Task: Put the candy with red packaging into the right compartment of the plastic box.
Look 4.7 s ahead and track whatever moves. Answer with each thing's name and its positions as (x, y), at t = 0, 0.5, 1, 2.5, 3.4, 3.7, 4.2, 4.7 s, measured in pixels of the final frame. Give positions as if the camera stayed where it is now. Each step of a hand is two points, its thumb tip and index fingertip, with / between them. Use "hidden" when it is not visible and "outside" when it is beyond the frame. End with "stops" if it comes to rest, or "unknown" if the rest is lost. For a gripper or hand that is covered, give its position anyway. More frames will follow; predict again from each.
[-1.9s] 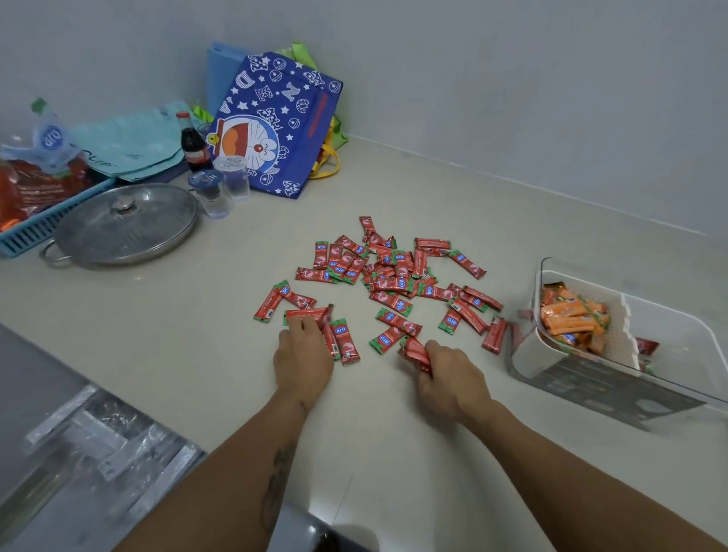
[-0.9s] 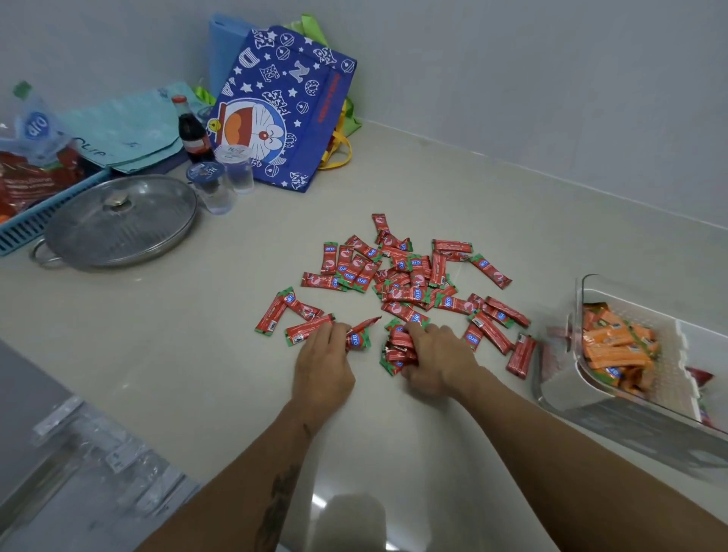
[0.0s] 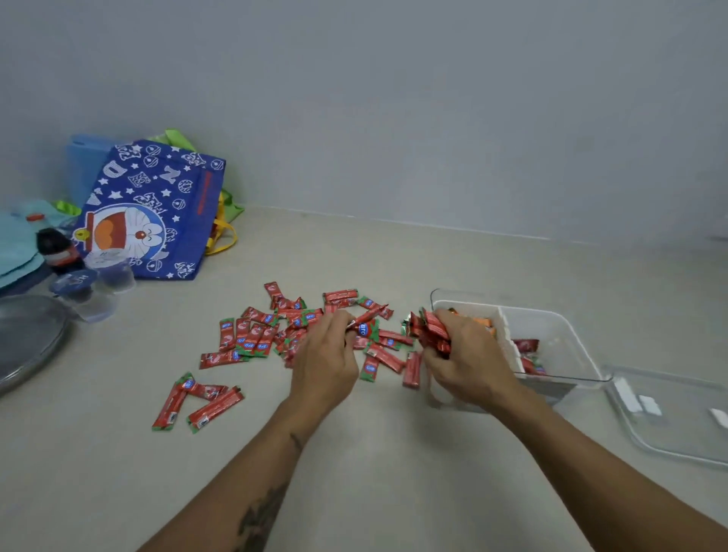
bunch of red candy packets: (362, 321) (486, 310) (549, 306) hidden hidden hidden hidden hidden
bunch of red candy packets: (430, 330) (542, 329) (542, 359) (542, 359) hidden hidden hidden hidden
bunch of red candy packets: hidden hidden hidden hidden (231, 381) (229, 344) (262, 340) (266, 344)
bunch of red candy packets: (306, 336) (306, 336) (306, 336) (306, 336) (302, 341) (306, 346) (307, 350) (307, 354)
left hand: (348, 334)/(350, 332) (471, 316)/(474, 322) (538, 311)/(544, 319) (297, 350)/(312, 345) (218, 399)/(217, 381) (221, 353)/(222, 345) (275, 347)/(259, 322) (259, 357)/(263, 336)
right hand: (426, 347)/(430, 341) (547, 346)/(545, 334) (569, 403)/(556, 376) (370, 348)/(362, 336) (291, 360)/(298, 312) (297, 368)/(288, 314) (300, 359)/(303, 330) (301, 364)/(302, 331)

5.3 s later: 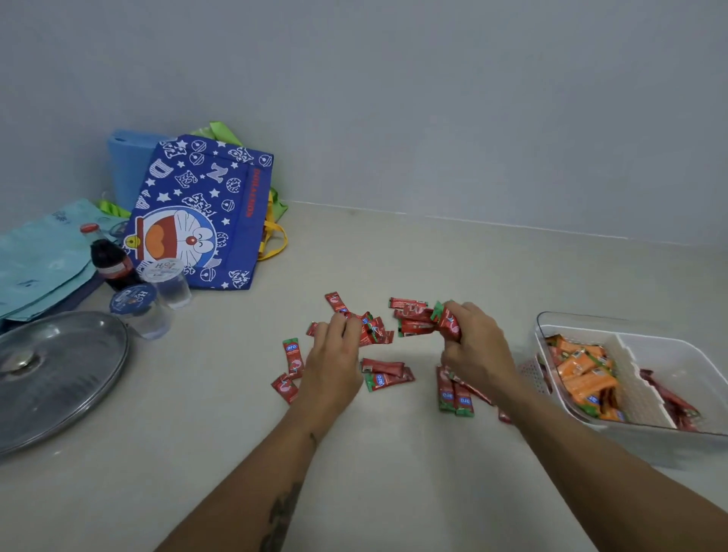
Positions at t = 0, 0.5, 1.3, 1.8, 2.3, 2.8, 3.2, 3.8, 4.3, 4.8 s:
bunch of red candy packets: (366, 329) (561, 318) (691, 342) (719, 339) (695, 375) hidden hidden hidden hidden hidden
bunch of red candy packets: (447, 322) (643, 313) (672, 403) (670, 393) stops
bunch of red candy packets: (287, 388) (287, 388) (287, 388) (287, 388) (287, 388) (287, 388) (287, 388) (304, 385) (326, 374) (336, 389)
bunch of red candy packets: (458, 393) (458, 393) (458, 393) (458, 393) (458, 393) (458, 393) (458, 393) (456, 365) (430, 373) (424, 379)
left hand: (343, 360)/(356, 332) (518, 334)/(546, 315) (661, 358)/(680, 337) (694, 353)/(707, 341) (681, 367)/(681, 352) (534, 359)/(551, 359) (363, 396)/(369, 377) (324, 414)/(307, 373) (320, 379)/(323, 368) (324, 408)/(328, 393)
right hand: (447, 334)/(437, 319) (679, 341)/(671, 327) outside/(701, 387) outside/(721, 445) outside/(725, 443) (663, 391)/(654, 375) (466, 405)/(458, 364) (426, 393)/(448, 348) (438, 395)/(439, 368) (441, 399)/(432, 371)

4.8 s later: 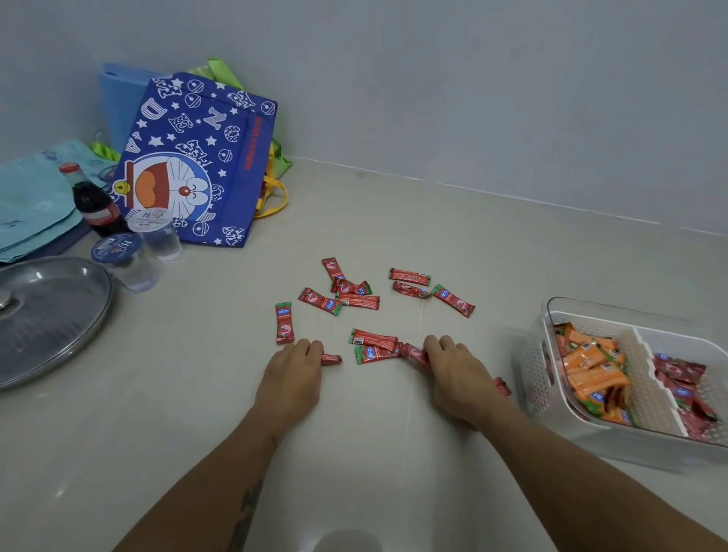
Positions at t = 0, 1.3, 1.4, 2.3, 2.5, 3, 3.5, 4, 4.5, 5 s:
bunch of red candy packets: (324, 359) (382, 367) (377, 366) (296, 310) (300, 314) (418, 290) (637, 336) (726, 341) (714, 368) hidden
bunch of red candy packets: (417, 356) (453, 403) (458, 395) (391, 362) (395, 354) (546, 314) outside outside outside hidden
left hand: (309, 377)/(315, 363) (358, 382)/(375, 365) (353, 381)/(370, 362) (293, 323)/(287, 312) (293, 325)/(291, 316) (407, 303)/(416, 292) (625, 352)/(638, 341) (726, 359)/outside outside/(692, 340) (622, 325)/(631, 323)
right hand: (433, 379)/(426, 350) (465, 421)/(460, 391) (461, 411)/(463, 391) (397, 378)/(401, 348) (405, 371)/(401, 350) (556, 342)/(540, 319) (726, 407)/(724, 377) outside outside outside/(717, 353)

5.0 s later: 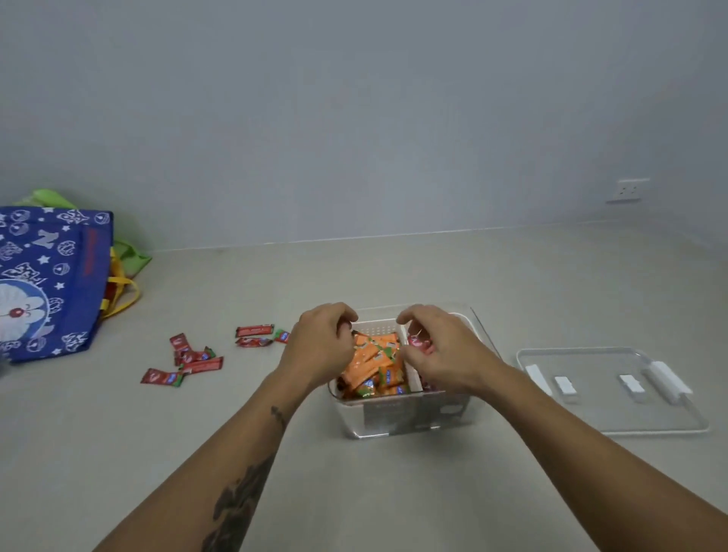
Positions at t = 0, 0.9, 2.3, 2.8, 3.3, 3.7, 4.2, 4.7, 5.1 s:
bunch of red candy packets: (185, 361) (187, 365) (191, 356) (190, 370) (267, 340) (371, 348) (432, 333) (443, 333) (435, 335)
bunch of red candy packets: (260, 336) (262, 335) (245, 347) (247, 353) (352, 332) (447, 344) (457, 348) stops
left hand: (341, 322)/(355, 318) (154, 389)/(169, 367) (171, 370)/(181, 349) (165, 395)/(182, 366) (247, 356)/(272, 328) (357, 363)/(384, 339) (425, 349)/(444, 338) (437, 344)/(431, 327) (520, 326)/(542, 319)
right hand: (399, 347)/(396, 322) (279, 350)/(285, 330) (251, 349)/(246, 339) (243, 361)/(238, 354) (347, 351)/(339, 340) (452, 359)/(447, 342) (485, 416)/(471, 395) (481, 415)/(469, 395) (600, 353)/(602, 327)

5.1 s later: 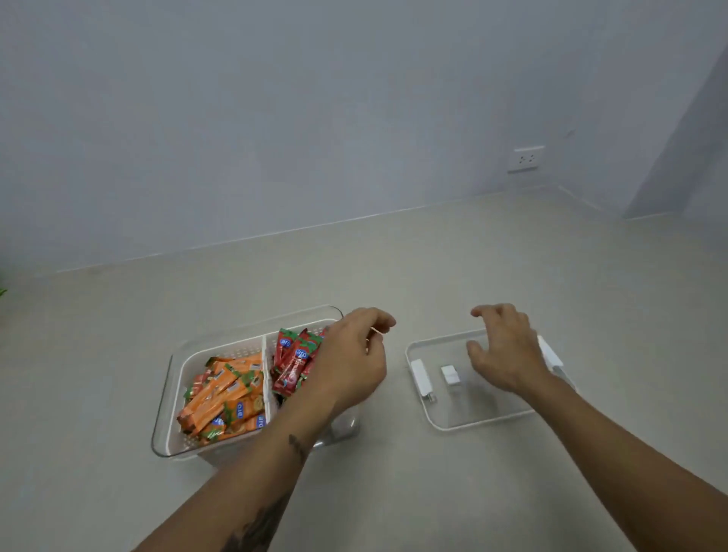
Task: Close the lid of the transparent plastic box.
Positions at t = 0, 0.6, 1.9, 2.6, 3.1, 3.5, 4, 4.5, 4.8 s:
transparent lid with white latches: (487, 378) (477, 384) (263, 370) stops
left hand: (370, 335)/(393, 324) (434, 407)/(416, 365) (181, 373)/(174, 350) (175, 378)/(169, 354) (189, 391)/(168, 369) (198, 376)/(152, 356) (196, 371)/(152, 357) (199, 368)/(154, 361) (198, 366)/(157, 362)
right hand: (471, 343)/(475, 314) (531, 387)/(539, 361) (325, 328)/(329, 300) (323, 340)/(327, 313) (343, 340)/(339, 322) (346, 361)/(348, 319) (338, 363)/(351, 320) stops

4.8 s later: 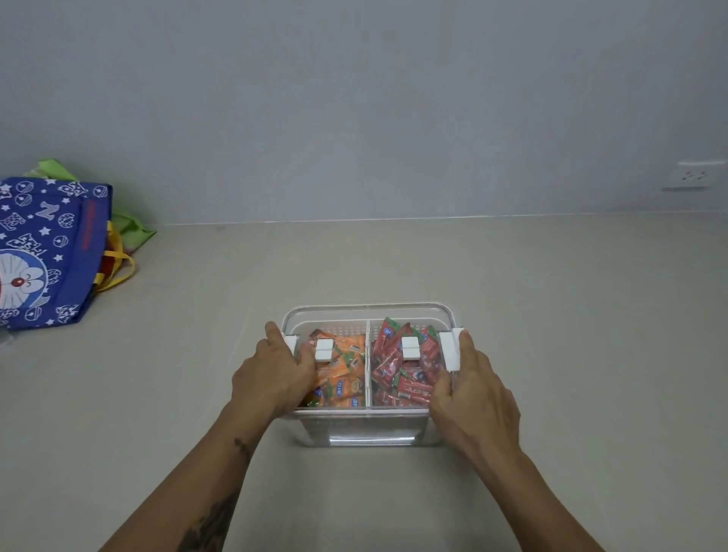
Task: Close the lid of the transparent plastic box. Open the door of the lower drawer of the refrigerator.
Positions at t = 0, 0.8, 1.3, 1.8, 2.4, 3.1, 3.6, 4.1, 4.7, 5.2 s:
transparent lid with white latches: (369, 355) (363, 357) (353, 361) (329, 373) hidden hidden hidden hidden hidden hidden
transparent two-compartment plastic box: (369, 379) (365, 380) (355, 387) (322, 402) hidden hidden hidden hidden hidden hidden
left hand: (307, 337)/(272, 323) (272, 347)/(272, 333) (278, 348)/(283, 331) (461, 373)/(481, 384) unknown
right hand: (445, 369)/(468, 326) (443, 374)/(448, 339) (447, 378)/(457, 341) outside unknown

